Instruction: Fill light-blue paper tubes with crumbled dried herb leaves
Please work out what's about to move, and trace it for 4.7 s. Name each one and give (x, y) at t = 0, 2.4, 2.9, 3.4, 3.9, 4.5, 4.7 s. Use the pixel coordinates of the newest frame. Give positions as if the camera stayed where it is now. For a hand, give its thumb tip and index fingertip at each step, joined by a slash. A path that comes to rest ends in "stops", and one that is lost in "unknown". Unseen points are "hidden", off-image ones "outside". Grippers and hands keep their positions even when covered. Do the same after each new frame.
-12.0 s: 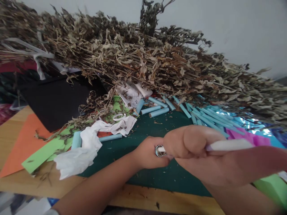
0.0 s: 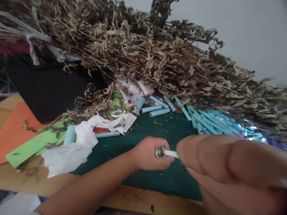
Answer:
herb-filled light-blue paper tube: (160, 153) (158, 155) (157, 149) (152, 151) (153, 158) (153, 139) (159, 133)
thin white rod: hidden (203, 142) (217, 142) stops
left hand: (170, 163)/(168, 160) (175, 173)/(163, 162) (150, 134)/(158, 136) (139, 118)/(157, 123) (150, 134)/(159, 129) (147, 137)/(155, 120) (154, 149)/(155, 121)

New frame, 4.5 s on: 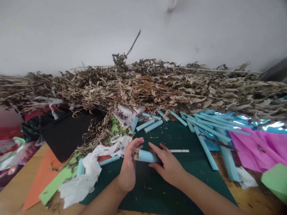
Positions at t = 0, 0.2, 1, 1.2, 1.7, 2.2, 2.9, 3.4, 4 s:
herb-filled light-blue paper tube: (148, 156) (152, 149) stops
left hand: (129, 158)/(137, 141) (137, 168)/(134, 143) (141, 163)/(137, 140) (144, 163)/(145, 143) (143, 161)/(130, 138) (144, 162)/(144, 142) (143, 160)/(143, 142) (145, 160)/(145, 144) (143, 159)/(143, 146)
right hand: (152, 162)/(147, 144) (154, 158)/(150, 144) (154, 157)/(150, 145) (154, 157)/(150, 145) stops

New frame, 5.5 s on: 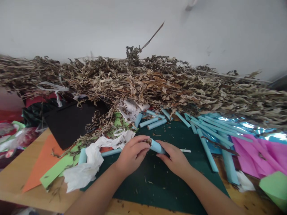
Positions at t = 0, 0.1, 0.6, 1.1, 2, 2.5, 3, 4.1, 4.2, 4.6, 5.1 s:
left hand: (146, 148)/(150, 148) (146, 148)/(150, 148) (146, 149)/(154, 143) (149, 153)/(155, 145) (147, 150)/(151, 141) (145, 145)/(148, 142) (145, 142)/(143, 141) (148, 151)/(149, 145) (148, 152)/(150, 146) (146, 152)/(150, 145) (147, 149)/(145, 145)
right hand: (159, 153)/(154, 142) (159, 153)/(155, 142) (158, 155)/(154, 145) (160, 153)/(156, 145) (164, 147)/(160, 137) (164, 148)/(160, 138) (165, 149)/(159, 140) (165, 152)/(158, 143) (165, 152)/(158, 144) (163, 152)/(155, 144) (164, 148)/(157, 140)

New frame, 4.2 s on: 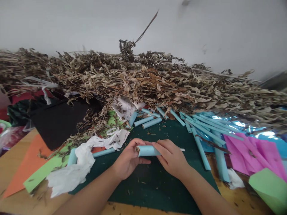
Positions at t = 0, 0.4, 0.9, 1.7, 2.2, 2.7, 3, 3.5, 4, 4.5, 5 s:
herb-filled light-blue paper tube: (149, 150) (148, 150) (150, 145) (149, 144) (148, 144) (149, 143) (155, 147) (153, 151) stops
left hand: (140, 153)/(143, 145) (139, 152)/(143, 145) (140, 149)/(138, 145) (139, 143)/(136, 146) (138, 145)/(136, 146) (139, 144)/(137, 144) (138, 142)/(141, 143) (141, 146)/(142, 150) (140, 147)/(142, 152) (137, 148)/(138, 152) (136, 147)/(143, 146)
right hand: (159, 151)/(151, 144) (156, 152)/(149, 143) (158, 148)/(151, 140) (159, 146)/(151, 138) (159, 146)/(151, 139) (159, 145)/(152, 138) (158, 149)/(152, 141) (156, 152)/(150, 145) stops

